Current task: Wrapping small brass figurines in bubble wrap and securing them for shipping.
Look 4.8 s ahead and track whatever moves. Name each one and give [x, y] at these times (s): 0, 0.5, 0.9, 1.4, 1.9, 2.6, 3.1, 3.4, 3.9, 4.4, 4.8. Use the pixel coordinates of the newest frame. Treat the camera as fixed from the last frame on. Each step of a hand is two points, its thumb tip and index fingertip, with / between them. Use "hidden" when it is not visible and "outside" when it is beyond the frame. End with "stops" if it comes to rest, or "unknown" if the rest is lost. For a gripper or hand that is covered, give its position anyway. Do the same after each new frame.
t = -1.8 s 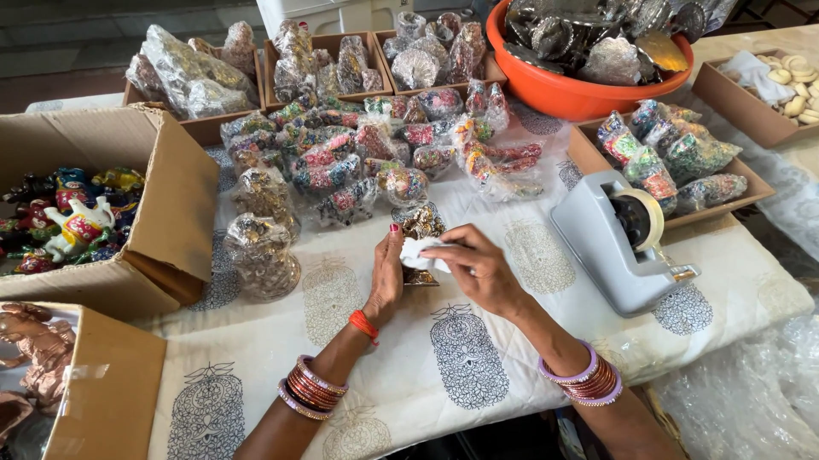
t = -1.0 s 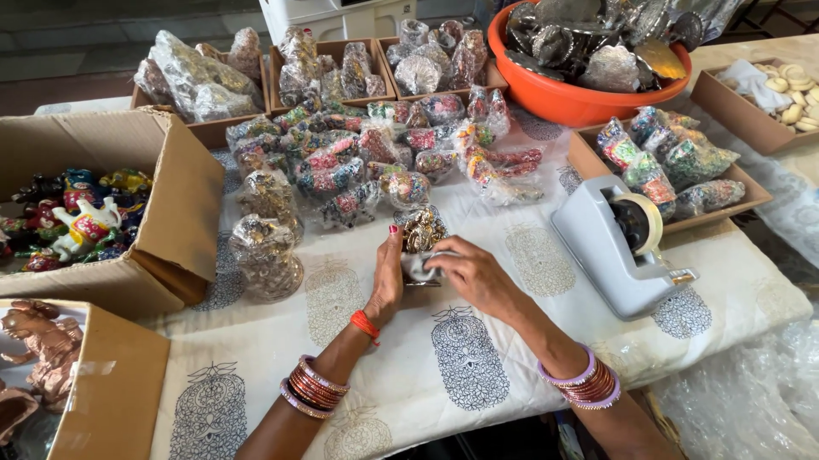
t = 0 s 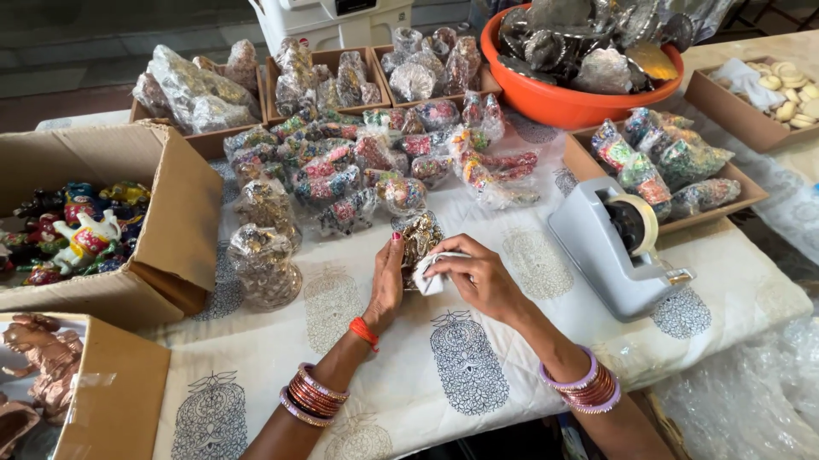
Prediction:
white wiping cloth: [433, 272] [428, 267] [426, 249] [427, 252] [423, 258] [435, 240] [435, 238] [430, 247] [428, 243] [438, 233] [430, 244]
left hand: [393, 236]/[414, 239] [385, 237]/[396, 233] [381, 237]/[392, 231] [395, 238]/[418, 240] [392, 245]/[417, 259] [400, 235]/[415, 260] [399, 234]/[414, 259] [404, 231]/[424, 248] [405, 235]/[417, 247] stops
right hand: [450, 271]/[431, 272] [450, 269]/[427, 267] [443, 262]/[432, 245] [438, 264]/[431, 254] [437, 265]/[419, 253] [451, 242]/[439, 233] [455, 243]/[442, 232] [450, 250]/[436, 242] [448, 248]/[436, 240] [455, 239]/[446, 231] [447, 252]/[438, 242]

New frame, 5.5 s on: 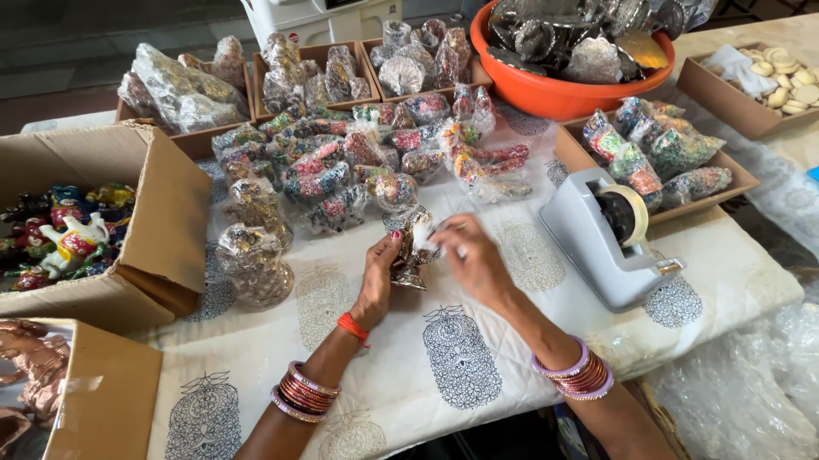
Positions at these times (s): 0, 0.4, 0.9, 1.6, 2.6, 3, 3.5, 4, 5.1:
small brass figurine: [409, 250] [409, 257] [409, 254] [409, 247] [361, 231] [353, 230] [353, 230] [353, 230] hidden
white wiping cloth: [425, 236] [428, 233] [421, 241] [432, 243] [449, 230] stops
clear bubble wrap sheet: hidden hidden hidden hidden hidden outside outside [499, 249] [413, 235]
left hand: [395, 234]/[410, 242] [399, 237]/[417, 244] [388, 232]/[413, 242] [396, 237]/[412, 243] [390, 235]/[392, 227] [467, 304]/[473, 303] [526, 319]/[538, 301] [446, 255]/[432, 210] [354, 248]/[329, 208]
right hand: [446, 244]/[436, 238] [448, 240]/[438, 231] [443, 251]/[428, 232] [456, 250]/[434, 240] outside outside outside [584, 254]/[567, 218] [643, 186]/[642, 164]

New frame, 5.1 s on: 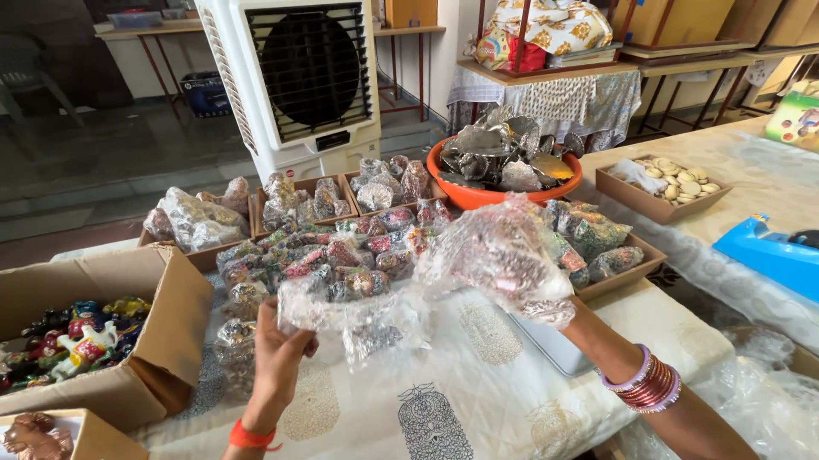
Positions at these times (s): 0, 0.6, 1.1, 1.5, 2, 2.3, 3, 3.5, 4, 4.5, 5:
clear bubble wrap sheet: [358, 317] [380, 329] [408, 297] [343, 307] [321, 313] [357, 345] [383, 349] [339, 366] [298, 396] [322, 333] [316, 321]
crumpled bubble wrap piece: [496, 256] [536, 248] [595, 257] [746, 335] hidden hidden hidden hidden hidden hidden hidden
left hand: [308, 330]/[289, 298] [328, 329]/[324, 320] [349, 290]/[348, 288] [285, 266]/[288, 259] [264, 254]/[265, 257] [321, 295]/[323, 296] [351, 301]/[355, 296] [363, 324]/[378, 328] [324, 342]/[357, 350] [240, 320]/[312, 321] [211, 335]/[286, 291]
right hand: [529, 263]/[530, 248] [527, 268]/[524, 261] [574, 279]/[573, 255] [755, 358]/[751, 353] outside unknown

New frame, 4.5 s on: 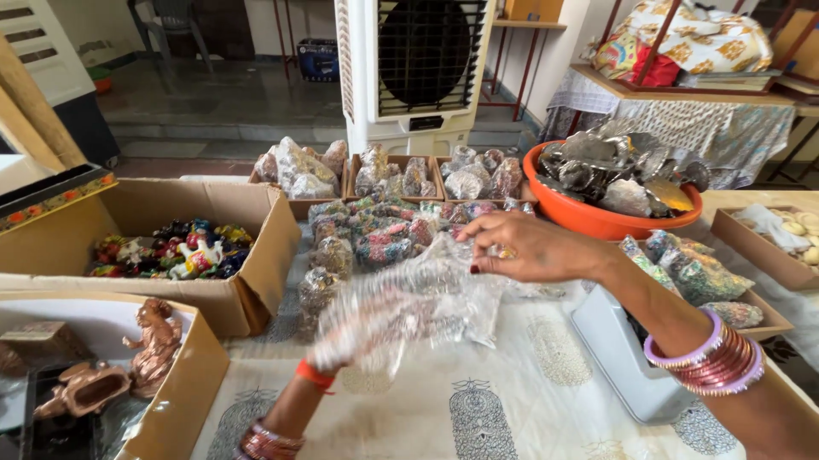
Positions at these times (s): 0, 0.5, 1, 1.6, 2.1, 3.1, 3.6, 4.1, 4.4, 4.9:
clear bubble wrap sheet: [409, 307] [413, 294] [416, 277] [460, 285] [498, 341] [420, 310] [429, 333] [495, 384] [511, 406] [483, 405]
left hand: [336, 275]/[397, 292] [322, 282]/[388, 258] [374, 265]/[380, 251] [370, 344]/[374, 302] [503, 335]/[494, 289] [443, 269]/[448, 271] [435, 315]/[436, 303] [486, 365]/[504, 364] [530, 378]/[535, 379] [496, 349]/[500, 350]
right hand: [474, 273]/[478, 270] [490, 264]/[493, 260] [527, 267]/[522, 260] [579, 247]/[567, 238] [530, 274]/[529, 277] [541, 349]/[540, 336] [633, 417]/[639, 413] [677, 445]/[647, 413] [556, 435]/[552, 391] [576, 424]/[578, 410]

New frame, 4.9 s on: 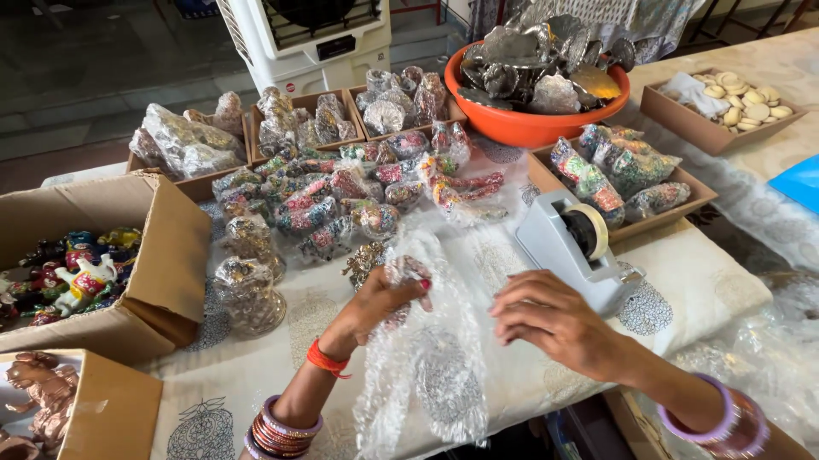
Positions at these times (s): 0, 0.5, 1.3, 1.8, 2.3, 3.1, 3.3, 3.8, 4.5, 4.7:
clear bubble wrap sheet: [420, 345] [405, 318] [416, 309] [430, 306] [426, 303] [433, 298] [403, 272] [423, 305] [417, 320] [417, 322]
left hand: [424, 288]/[429, 287] [410, 267]/[420, 268] [410, 274]/[410, 250] [404, 283]/[411, 275] [412, 299]/[418, 273] [398, 303]/[403, 277] [386, 278]/[380, 231] [356, 265]/[393, 268] [403, 269]/[407, 276] [400, 267]/[405, 275]
right hand: [503, 346]/[502, 333] [603, 348]/[595, 337] [454, 312]/[441, 290] [461, 291]/[452, 274] [470, 302]/[454, 266] [478, 293]/[468, 265] [483, 290]/[472, 269] [475, 311]/[484, 317] [467, 304]/[464, 303] [464, 308]/[461, 307]

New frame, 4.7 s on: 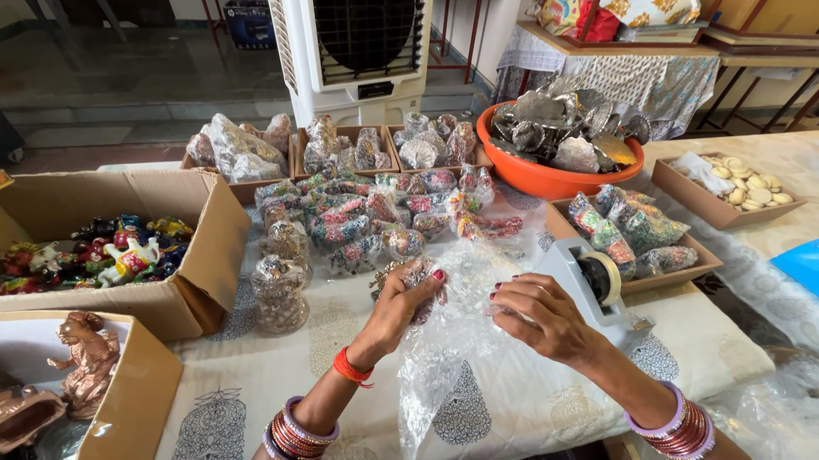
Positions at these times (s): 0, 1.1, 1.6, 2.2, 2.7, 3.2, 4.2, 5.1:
clear bubble wrap sheet: [450, 330] [448, 333] [446, 333] [427, 330] [454, 349] [465, 350] [476, 296] [458, 348]
left hand: [440, 279]/[442, 287] [437, 274]/[440, 282] [446, 281]/[450, 285] [408, 263]/[413, 265] [454, 297]/[463, 298] [473, 317]/[480, 306] [439, 277]/[447, 274] [471, 298]/[475, 261]
right hand: [495, 322]/[494, 318] [486, 359]/[485, 336] [471, 321]/[469, 304] [527, 387]/[528, 378] [656, 410]/[657, 407] [650, 395]/[650, 370] [522, 286]/[523, 279] [486, 298]/[479, 287]

